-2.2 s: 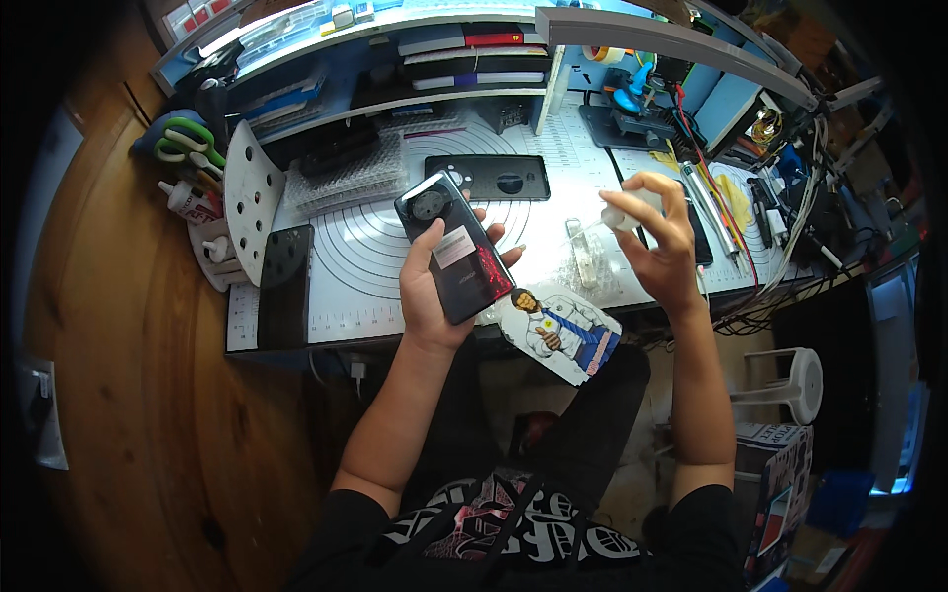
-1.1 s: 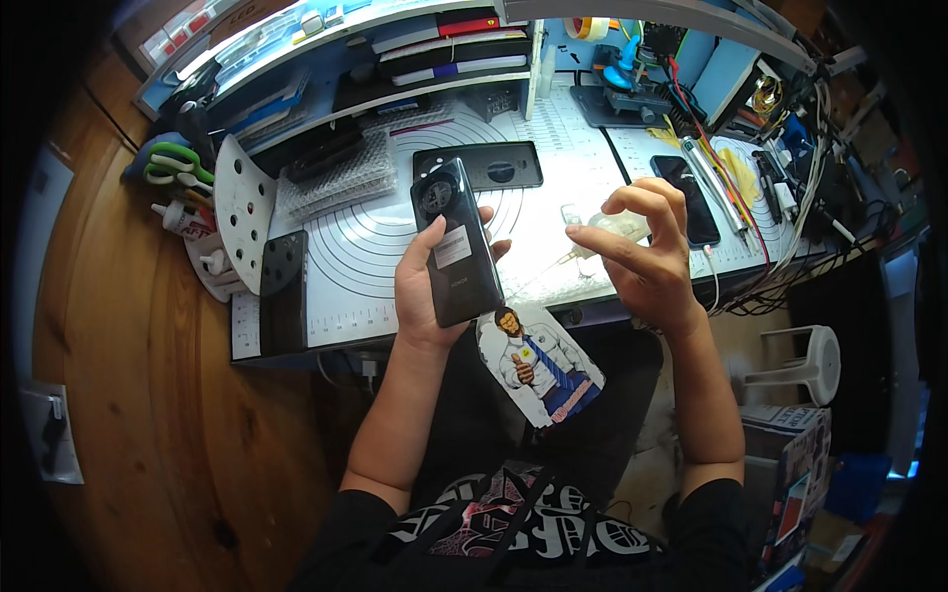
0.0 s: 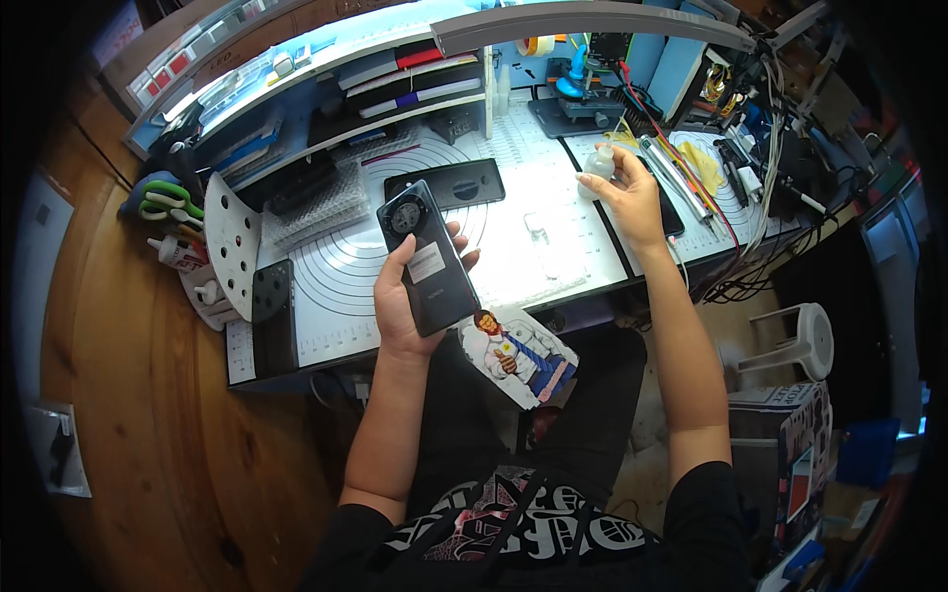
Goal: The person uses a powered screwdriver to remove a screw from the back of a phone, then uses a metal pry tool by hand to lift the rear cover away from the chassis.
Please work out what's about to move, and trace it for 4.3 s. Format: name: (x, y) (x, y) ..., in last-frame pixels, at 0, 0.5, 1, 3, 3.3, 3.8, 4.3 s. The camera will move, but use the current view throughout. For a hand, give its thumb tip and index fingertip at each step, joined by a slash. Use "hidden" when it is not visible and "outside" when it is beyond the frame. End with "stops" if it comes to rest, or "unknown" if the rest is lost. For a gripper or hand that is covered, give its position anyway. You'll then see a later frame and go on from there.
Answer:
black smartphone with round camera and white label: (428, 259) (446, 268) (461, 269) (473, 271) (474, 274) (475, 274) (489, 303)
thin pry card with cartoon man in blue tie: (518, 355) (568, 332) (577, 324) (575, 315) (575, 312) (578, 311) (597, 320)
left hand: (407, 239)/(442, 224) (427, 253)/(454, 223) (456, 251)/(435, 204) (478, 264)/(438, 202) (479, 265)/(438, 202) (479, 257)/(454, 208) (446, 252)/(476, 227)
right hand: (583, 177)/(596, 149) (525, 377)/(531, 340) (547, 324)/(532, 324) (535, 317)/(532, 323) (533, 315)/(531, 322) (540, 310)/(533, 307) (555, 335)/(560, 313)

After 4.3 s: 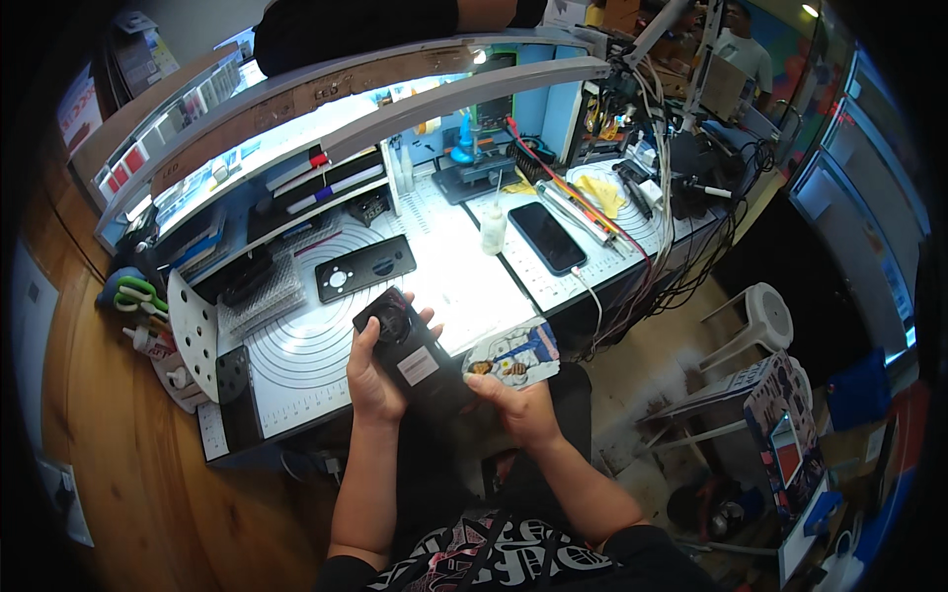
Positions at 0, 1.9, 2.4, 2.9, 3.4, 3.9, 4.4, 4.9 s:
black smartphone with round camera and white label: (415, 360) (398, 373) (398, 373) (402, 375) (403, 373) (376, 377) (373, 389) (374, 388)
thin pry card with cartoon man in blue tie: (512, 357) (506, 389) (497, 387) (491, 375) (486, 365) (454, 347) (447, 355) (449, 356)
small translucent squeeze bottle with needle tip: (493, 229) (493, 229) (493, 229) (493, 229) (493, 229) (501, 221) (476, 290) (465, 283)
left hand: (370, 321)/(395, 296) (375, 331)/(362, 303) (377, 331)/(365, 305) (386, 332)/(373, 304) (386, 330)/(375, 302) (350, 331)/(346, 315) (342, 340)/(343, 320) (344, 341)/(350, 321)
right hand: (476, 377)/(478, 357) (472, 409)/(468, 403) (462, 405)/(461, 400) (457, 390)/(457, 387) (453, 383)/(454, 379) (494, 231)/(518, 201) (479, 311)/(443, 307) (469, 309)/(434, 303)

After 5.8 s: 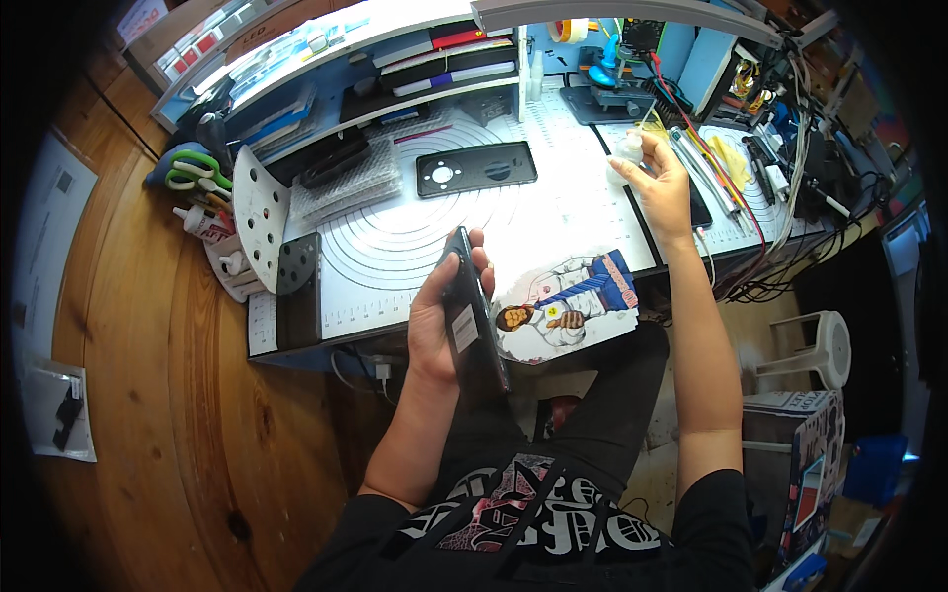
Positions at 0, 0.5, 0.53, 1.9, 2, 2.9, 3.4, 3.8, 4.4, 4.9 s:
black smartphone with round camera and white label: (472, 318) (482, 326) (482, 327) (482, 326) (478, 329) (487, 343) (492, 342) (492, 340) (496, 343) (498, 347)
thin pry card with cartoon man in blue tie: (566, 306) (573, 301) (572, 301) (574, 307) (570, 305) (595, 348) (595, 347) (591, 338) (586, 324) (581, 309)
small translucent squeeze bottle with needle tip: (627, 157) (665, 231) (661, 235) (642, 164) (635, 166) stops
left hand: (448, 258)/(472, 232) (454, 266)/(478, 238) (454, 266)/(478, 238) (454, 264)/(478, 237) (450, 266)/(468, 239) (463, 293)/(451, 256) (472, 293)/(459, 254) (477, 294)/(463, 254) (489, 298)/(473, 260) (492, 303)/(481, 265)
right hand: (616, 162)/(629, 133) (644, 259)/(613, 244) (641, 264)/(608, 251) (643, 159)/(659, 141) (685, 170)/(693, 156) (557, 371)/(559, 348) (554, 370)/(553, 356) (553, 354)/(548, 345) (547, 337)/(544, 333) (542, 319)/(541, 320)

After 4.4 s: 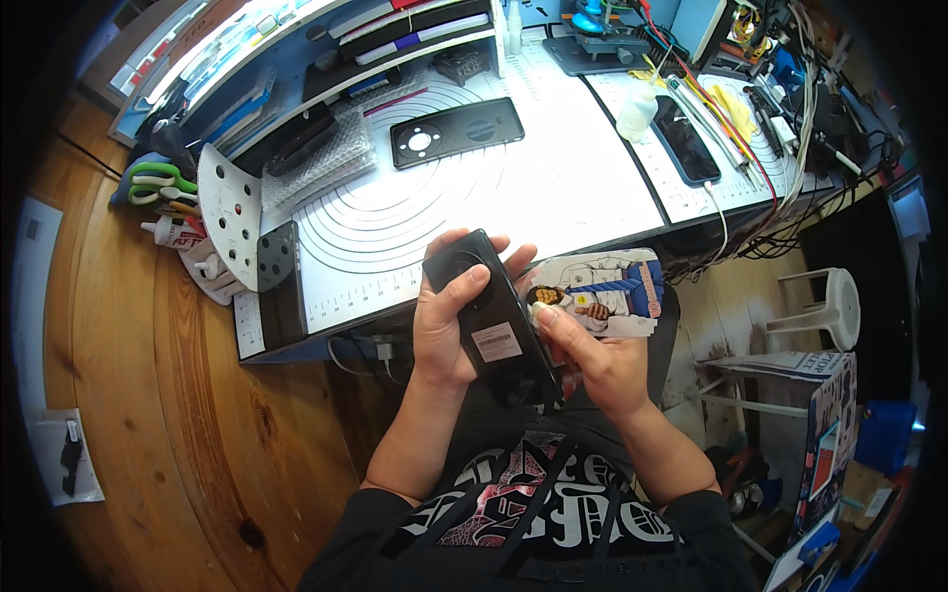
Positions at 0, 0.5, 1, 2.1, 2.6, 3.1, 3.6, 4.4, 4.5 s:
black smartphone with round camera and white label: (492, 323) (495, 326) (500, 333) (498, 334) (506, 374) (523, 436) (522, 438) (515, 413) (498, 383)
thin pry card with cartoon man in blue tie: (592, 296) (586, 279) (589, 260) (591, 266) (606, 299) (623, 369) (627, 360) (586, 277) (538, 244)
left hand: (480, 273)/(459, 231) (484, 277)/(469, 235) (495, 283)/(480, 240) (501, 282)/(493, 242) (518, 331)/(508, 287) (541, 399)/(532, 360) (543, 402)/(533, 364) (523, 364)/(517, 328) (493, 333)/(487, 296)
right hand: (549, 312)/(545, 308) (542, 292)/(541, 293) (541, 275)/(538, 278) (546, 275)/(540, 290) (556, 319)/(555, 323) (577, 385)/(574, 380) (581, 382)/(576, 371) (575, 315)/(575, 285) (599, 220)/(609, 194)

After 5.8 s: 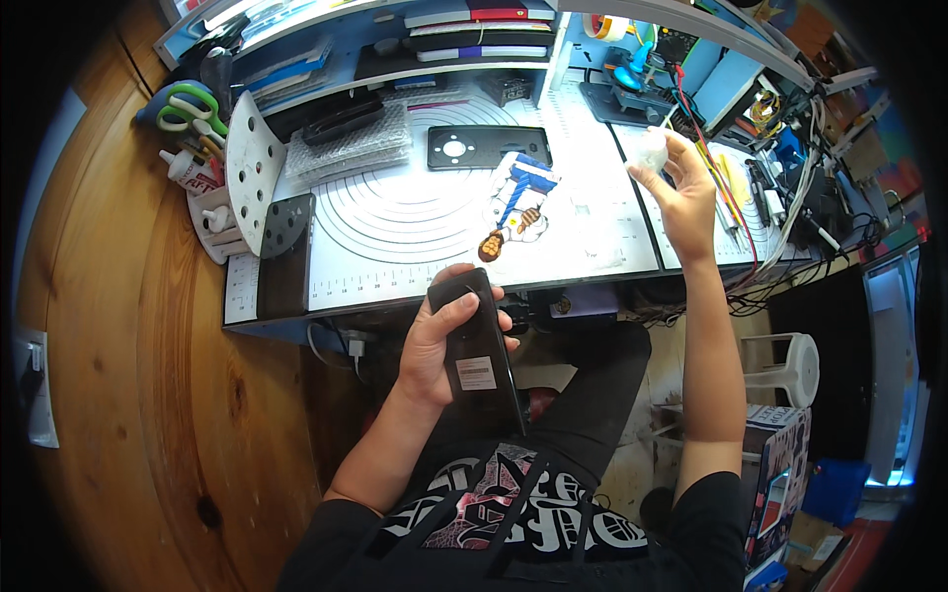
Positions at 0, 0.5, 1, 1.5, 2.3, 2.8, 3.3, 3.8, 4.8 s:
black smartphone with round camera and white label: (477, 355) (485, 399) (490, 432) (492, 431) (487, 399) (485, 409) (480, 414) (487, 413) (490, 414)
thin pry card with cartoon man in blue tie: (517, 209) (538, 272) (581, 330) (571, 326) (576, 328) (582, 317) (572, 308) stops
small translucent squeeze bottle with needle tip: (649, 154) (649, 173) stops
left hand: (466, 297)/(466, 263) (486, 355)/(484, 318) (513, 402)/(508, 368) (516, 400)/(509, 365) (502, 360)/(501, 329) (516, 384)/(517, 340) (527, 402)/(529, 357) (535, 396)/(534, 359) (536, 402)/(542, 377)
right hand: (634, 171)/(649, 139) (634, 275)/(622, 270) (543, 370)/(539, 377) (543, 370)/(539, 368) (538, 362)/(534, 355) (549, 358)/(543, 346) (546, 353)/(539, 340) stops

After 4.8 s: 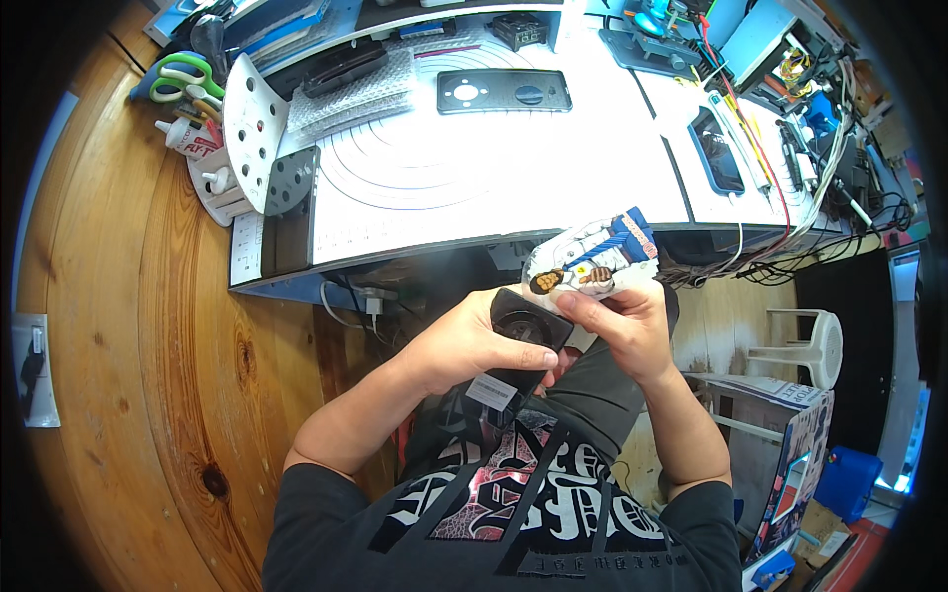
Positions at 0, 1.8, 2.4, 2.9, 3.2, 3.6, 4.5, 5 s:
black smartphone with round camera and white label: (504, 371) (493, 330) (486, 412) (482, 438) stops
thin pry card with cartoon man in blue tie: (592, 258) (554, 188) (605, 358) (601, 402) (601, 398) (599, 392) (590, 370) (602, 401)
left hand: (555, 359)/(561, 332) (534, 303)/(552, 273) (530, 428)/(549, 416) (523, 459)/(544, 445) (528, 460)/(549, 447) (529, 460)/(558, 442) (530, 465)/(550, 446) (523, 465)/(544, 440)
right hand: (567, 300)/(557, 290) (675, 126)/(699, 106) (585, 383)/(574, 372) (565, 418)/(560, 419) (565, 412)/(561, 415) (565, 406)/(561, 403) (557, 396)/(558, 395) (570, 424)/(565, 414)

